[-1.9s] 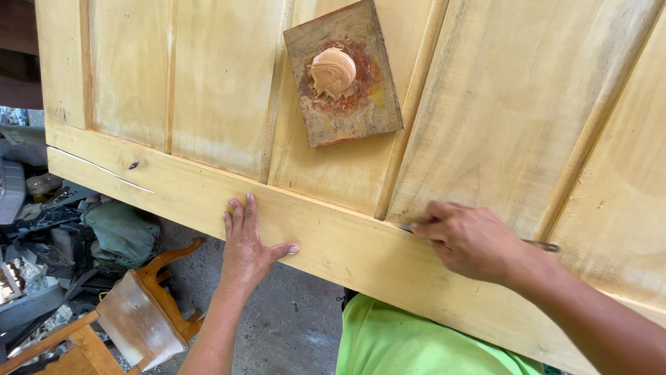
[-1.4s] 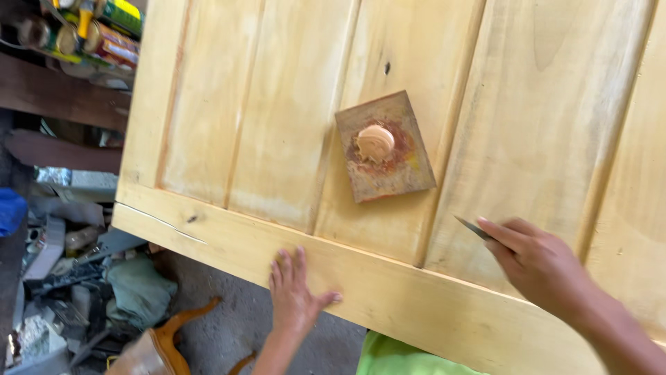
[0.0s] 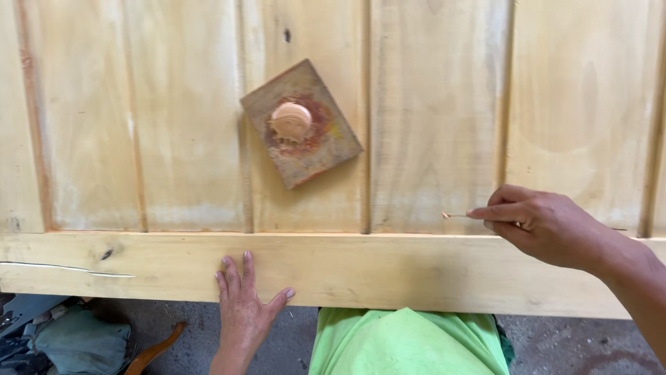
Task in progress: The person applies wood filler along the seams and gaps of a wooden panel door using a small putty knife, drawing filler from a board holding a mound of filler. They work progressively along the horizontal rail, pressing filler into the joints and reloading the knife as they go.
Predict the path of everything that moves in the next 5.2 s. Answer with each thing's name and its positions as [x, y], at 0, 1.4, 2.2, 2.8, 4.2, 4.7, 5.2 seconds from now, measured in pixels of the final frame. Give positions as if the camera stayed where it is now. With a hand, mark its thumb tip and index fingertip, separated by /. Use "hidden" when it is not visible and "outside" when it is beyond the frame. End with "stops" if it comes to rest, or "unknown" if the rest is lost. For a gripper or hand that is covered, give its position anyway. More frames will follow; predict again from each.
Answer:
small metal putty knife: [520, 222] [503, 215] [544, 209] [498, 218] [411, 224] [414, 218] [401, 213]
left hand: [293, 291]/[245, 251] [305, 295]/[246, 249] [303, 294]/[244, 252] [301, 296]/[243, 256] [431, 237]/[453, 229] [431, 236]/[458, 227] [425, 230]/[443, 239]
right hand: [486, 227]/[467, 214] [475, 227]/[452, 238] [489, 224]/[468, 225] [466, 233]/[440, 239] [543, 250]/[589, 233] stops

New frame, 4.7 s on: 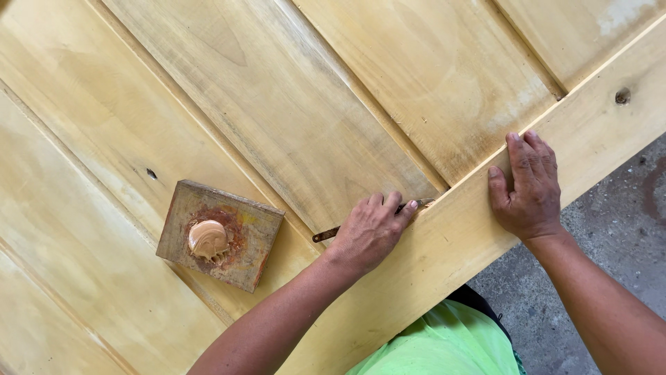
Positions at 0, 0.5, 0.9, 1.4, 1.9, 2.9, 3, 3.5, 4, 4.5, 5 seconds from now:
small metal putty knife: [373, 220] [359, 225] [377, 229] [382, 223] [386, 226] [355, 246] [349, 245] [357, 246] [355, 250] [440, 193] [469, 162]
left hand: [397, 224]/[412, 199] [388, 224]/[409, 218] [395, 215]/[422, 206] [407, 212]/[425, 206] [409, 225]/[422, 213] [384, 239]/[398, 229] [378, 234]/[397, 225] [386, 237]/[402, 225] [380, 245]/[396, 228] [328, 319]/[319, 299] [318, 340]/[307, 326]
right hand: [490, 162]/[508, 124] [491, 162]/[509, 124] [493, 163]/[509, 125] [492, 163]/[508, 123] [492, 160]/[507, 120] [493, 161]/[507, 126] [493, 161]/[508, 126] [494, 160]/[507, 124] [499, 163]/[514, 129] [442, 212]/[419, 199] [453, 198]/[436, 204]

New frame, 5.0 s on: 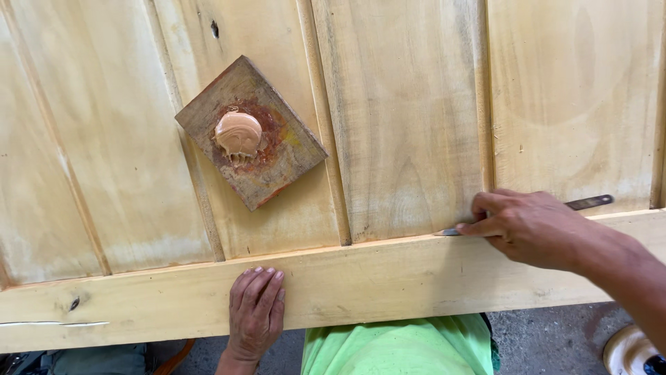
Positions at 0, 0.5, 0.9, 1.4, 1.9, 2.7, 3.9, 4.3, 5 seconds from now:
small metal putty knife: [524, 216] [369, 206] [392, 191] [452, 204] [484, 211] [659, 89] [627, 188] [638, 147] outside
wooden board with mound of filler: [250, 133] [250, 133] [283, 120] [613, 18] [598, 13] stops
left hand: [281, 289]/[279, 272] [179, 98]/[126, 82] [205, 52]/[225, 55] outside/[492, 0] [345, 333]/[325, 319] [376, 302]/[299, 278] [384, 301]/[299, 281] [453, 263]/[451, 247] [399, 288]/[392, 280]
right hand: [486, 239]/[463, 234] [344, 161]/[339, 156] [329, 90]/[334, 73] outside [452, 226]/[425, 228] [608, 79]/[583, 65] [576, 207]/[544, 206] [607, 165]/[582, 154] [657, 177]/[632, 166]

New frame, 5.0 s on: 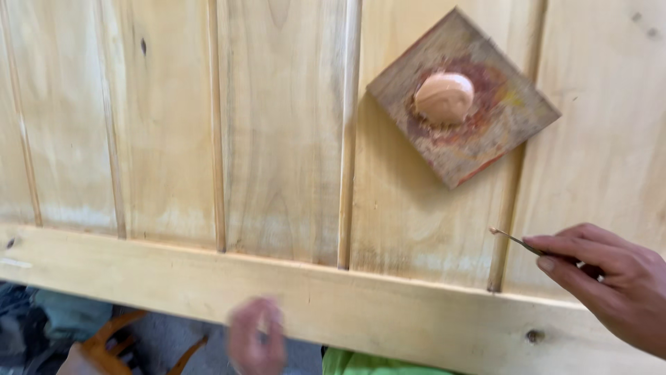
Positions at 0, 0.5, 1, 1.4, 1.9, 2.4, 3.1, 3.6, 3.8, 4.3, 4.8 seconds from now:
small metal putty knife: [562, 260] [499, 268] [469, 242] [463, 254] [451, 251] [447, 254] [456, 235] [438, 256] [495, 263] [488, 275] [476, 269]
left hand: [281, 305]/[275, 296] [250, 272]/[207, 253] [251, 270]/[211, 250] [249, 269]/[208, 250] [248, 269]/[209, 251] [246, 271]/[208, 253] [245, 271]/[209, 251] [245, 273]/[212, 255] [247, 274]/[214, 255] [247, 275]/[216, 257] [248, 277]/[218, 258]
right hand: [538, 263]/[524, 246] [452, 277]/[431, 272] [437, 261]/[417, 270] [419, 264]/[401, 267] [422, 264]/[400, 264] [417, 262]/[389, 256] [406, 263]/[387, 262] [400, 266]/[379, 265] [449, 274]/[425, 272] [435, 280]/[407, 275] [437, 279]/[413, 275]

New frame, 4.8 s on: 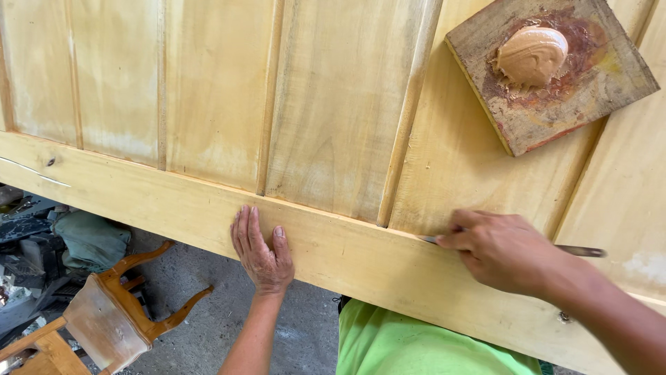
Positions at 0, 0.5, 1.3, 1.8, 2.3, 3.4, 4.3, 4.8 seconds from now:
small metal putty knife: [512, 246] [472, 236] [609, 151] [572, 125] [606, 270] [568, 256] [584, 228] [549, 248]
right hand: [470, 251]/[443, 244] [434, 240]/[411, 232] [560, 125]/[544, 109] [546, 129]/[531, 113] [548, 270]/[518, 260] [521, 258]/[485, 250] [525, 251]/[487, 245] [510, 258]/[480, 251]

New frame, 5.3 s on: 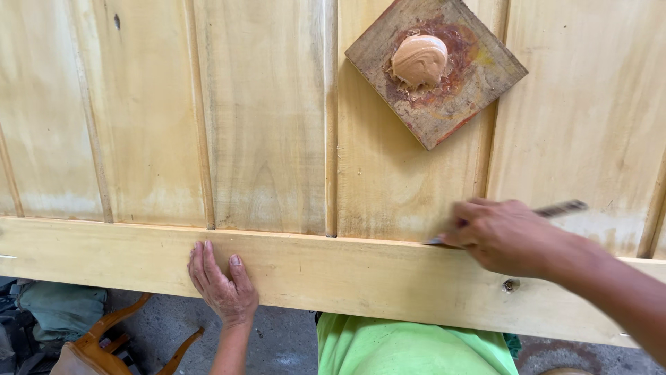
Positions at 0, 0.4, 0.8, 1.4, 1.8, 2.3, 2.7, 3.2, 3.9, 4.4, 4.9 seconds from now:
small metal putty knife: [505, 224] [505, 242] [483, 235] [512, 140] [500, 130] [393, 195] [405, 199] [375, 231] [371, 222] [380, 226] [399, 234]
left hand: [236, 250]/[206, 234] [235, 252]/[205, 236] [235, 253]/[206, 237] [234, 250]/[204, 235] [235, 249]/[205, 233] [371, 227]/[382, 215] [404, 208]/[417, 194] [402, 244]/[426, 242] [407, 243]/[428, 246] [417, 248]/[433, 248] [428, 252]/[443, 247]
right hand: [467, 241]/[438, 238] [458, 252]/[432, 246] [446, 248]/[422, 243] [468, 125]/[455, 114] [452, 116]/[438, 106] [404, 199]/[399, 153] [474, 237]/[524, 189] [583, 245]/[644, 241] [586, 246]/[641, 243] [582, 249]/[638, 242] [582, 251]/[632, 246]

